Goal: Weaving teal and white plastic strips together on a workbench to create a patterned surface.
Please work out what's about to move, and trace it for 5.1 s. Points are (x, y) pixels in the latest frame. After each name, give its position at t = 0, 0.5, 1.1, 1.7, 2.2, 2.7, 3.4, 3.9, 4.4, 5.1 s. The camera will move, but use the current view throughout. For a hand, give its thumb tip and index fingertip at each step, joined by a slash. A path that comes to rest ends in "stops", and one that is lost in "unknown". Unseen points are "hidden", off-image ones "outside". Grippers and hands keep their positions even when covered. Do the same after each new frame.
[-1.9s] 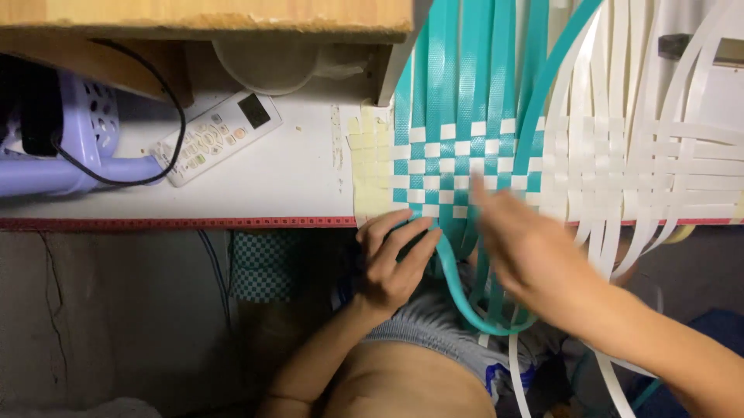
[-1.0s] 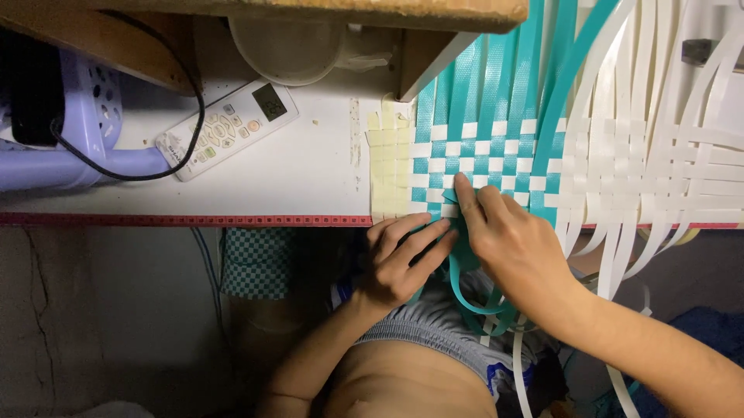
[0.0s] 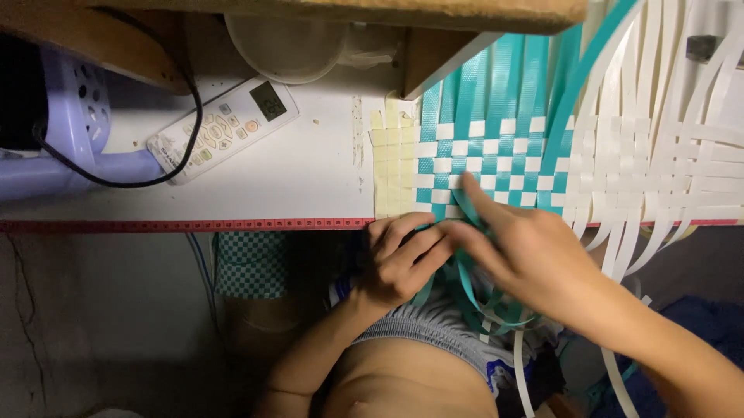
teal plastic strip: (467, 279) (464, 260) (453, 213) (450, 213) (448, 287) (472, 250) (459, 183) (450, 132) (448, 130) (440, 133)
left hand: (448, 233)/(452, 236) (452, 227)/(457, 232) (449, 238)/(457, 232) (457, 227)/(452, 235) (445, 222)/(450, 239) (460, 216)/(457, 230) (468, 228)/(450, 234) (448, 213)/(471, 208) (466, 222)/(471, 205) (471, 225)/(473, 194)
right hand: (456, 233)/(463, 170) (493, 257)/(480, 217) (481, 257)/(470, 215) (468, 260)/(466, 219) (443, 202)/(465, 163) (450, 145)/(459, 125) unknown

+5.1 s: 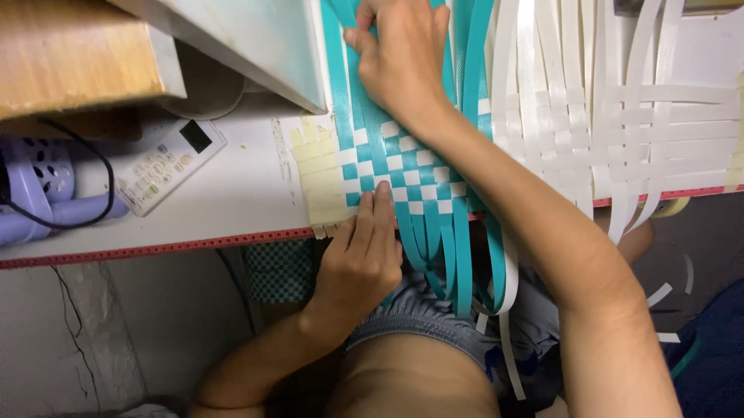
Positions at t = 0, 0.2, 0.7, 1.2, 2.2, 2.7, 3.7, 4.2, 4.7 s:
teal plastic strip: (374, 139) (379, 141) (379, 141) (425, 159) stops
teal plastic strip: hidden hidden hidden hidden (419, 254) (406, 264) (427, 327) (467, 125) (456, 65)
left hand: (393, 228)/(390, 198) (396, 226)/(392, 199) (389, 222)/(391, 205) (393, 222)/(396, 213) (405, 230)/(422, 213) (427, 256)/(425, 245) (420, 234)/(433, 236) (422, 186)/(414, 190) (414, 175)/(409, 186)
right hand: (354, 32)/(368, 33) (353, 22)/(366, 27) (385, 31)/(362, 20) (353, 28)/(356, 33) (472, 240)/(456, 229) (460, 257)/(457, 231) (460, 253)/(444, 222) (465, 246)/(446, 227) (468, 248)/(443, 231)

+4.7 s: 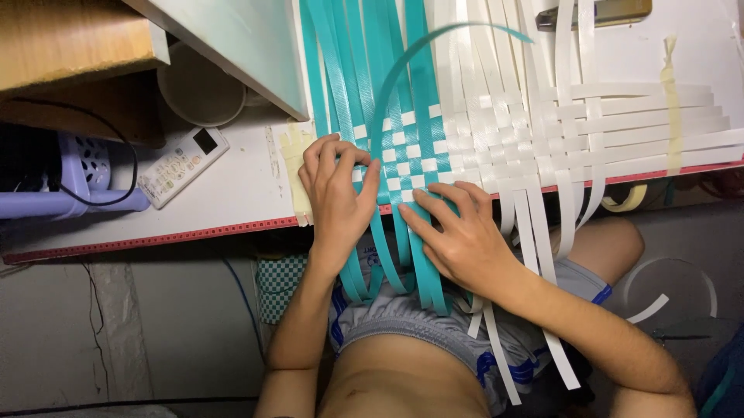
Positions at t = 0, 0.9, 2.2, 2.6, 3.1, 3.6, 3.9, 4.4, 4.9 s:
teal plastic strip: (398, 67) (408, 80) (436, 73) (442, 65) (418, 64) (339, 69) (265, 110) (331, 201) (391, 285)
teal plastic strip: (428, 273) (428, 273) (460, 199) (417, 219) (428, 230) (426, 250) stops
left hand: (375, 162)/(369, 170) (376, 160)/(375, 164) (409, 160)/(419, 154) (425, 170)/(433, 166) (423, 187)/(432, 170) (421, 181)/(423, 151) (391, 168)/(391, 137) (396, 135)/(418, 113) (381, 216)/(402, 203)
right hand: (426, 227)/(400, 209) (471, 136)/(467, 105) (445, 183)/(438, 174) (468, 147)/(463, 126) (430, 144)/(444, 126) (441, 183)/(443, 170) (442, 184)/(438, 167) (376, 200)/(386, 184) (402, 159)/(397, 152)

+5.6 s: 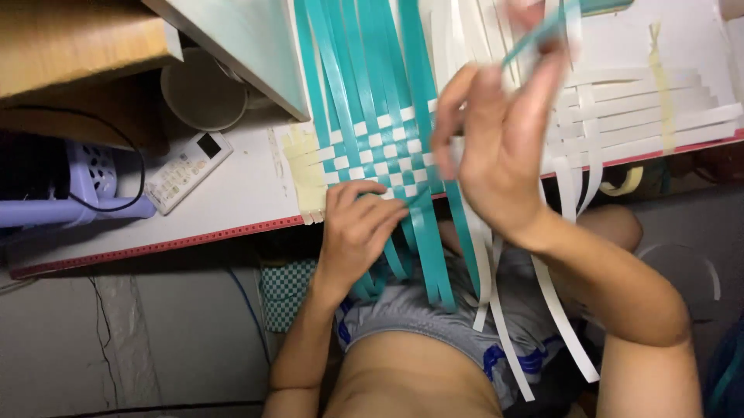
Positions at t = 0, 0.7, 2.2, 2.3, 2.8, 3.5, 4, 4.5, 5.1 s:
teal plastic strip: (428, 193) (402, 237) (387, 238) (393, 244) (380, 201) (381, 243) (393, 203) (387, 173) (401, 225)
left hand: (403, 210)/(399, 205) (365, 205)/(367, 191) (366, 199)/(376, 176) (366, 199)/(376, 176) (360, 197)/(364, 171) stops
right hand: (466, 93)/(477, 63) (430, 214)/(402, 194) (394, 218)/(385, 182) (405, 207)/(397, 176) (368, 207)/(391, 178) (368, 198)/(382, 168) (404, 222)/(393, 205) (383, 194)/(389, 172) (372, 134)/(374, 115)

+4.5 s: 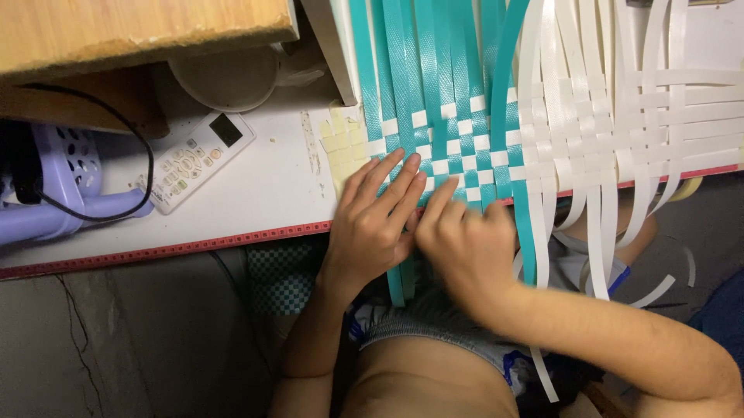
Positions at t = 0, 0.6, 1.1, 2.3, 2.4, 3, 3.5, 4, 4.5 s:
teal plastic strip: (441, 168) (457, 230) (439, 128) (419, 84) (418, 85) (417, 80) (417, 102) stops
left hand: (417, 201)/(428, 173) (414, 203)/(428, 173) (412, 197)/(428, 168) (447, 189)/(451, 176) (451, 187)/(451, 172) (437, 224)/(456, 185) (458, 192)/(459, 176) (494, 176)/(496, 168) (587, 216)/(614, 190)
right hand: (443, 196)/(451, 171) (434, 124)/(439, 100) outside (415, 62)/(434, 54) (414, 61)/(432, 53) (412, 53)/(434, 44) (468, 84)/(489, 7) (703, 167)/(704, 149) (648, 201)/(663, 176)

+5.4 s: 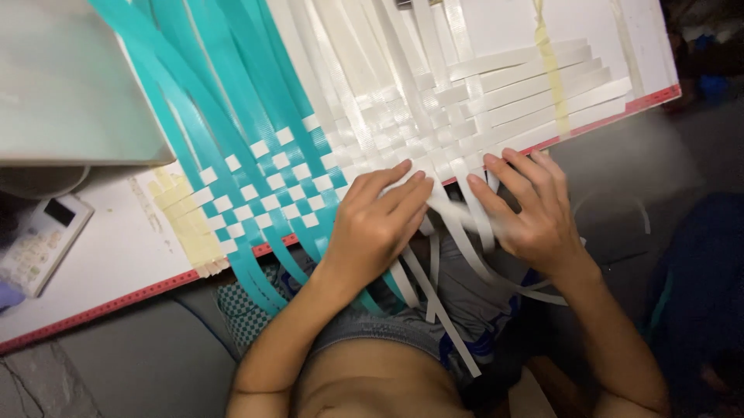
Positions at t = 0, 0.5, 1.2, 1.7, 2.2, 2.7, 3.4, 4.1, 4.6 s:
teal plastic strip: (369, 249) (369, 249) (369, 249) (369, 249) (381, 278) (388, 284) (520, 252) (506, 127) (561, 177)
white plastic strip: (465, 217) (433, 296) (430, 350) stops
white plastic strip: (381, 266) (381, 266) (381, 266) (381, 266) (381, 266) (381, 266) (391, 282) (356, 115) (333, 116)
left hand: (430, 197)/(433, 184) (429, 227)/(437, 213) (241, 287)/(250, 286) (230, 342)/(257, 326) (349, 240)/(362, 237) (352, 222)/(358, 225) (372, 208)/(375, 215) (373, 212)/(367, 218) (368, 204)/(354, 217)
right hand: (490, 202)/(467, 182) (469, 231)/(440, 224) (411, 260)/(406, 259) (364, 287)/(343, 289) (398, 254)/(380, 248) (388, 230)/(373, 227) (381, 227)/(384, 231) (365, 209)/(380, 209) (396, 200)/(400, 201)

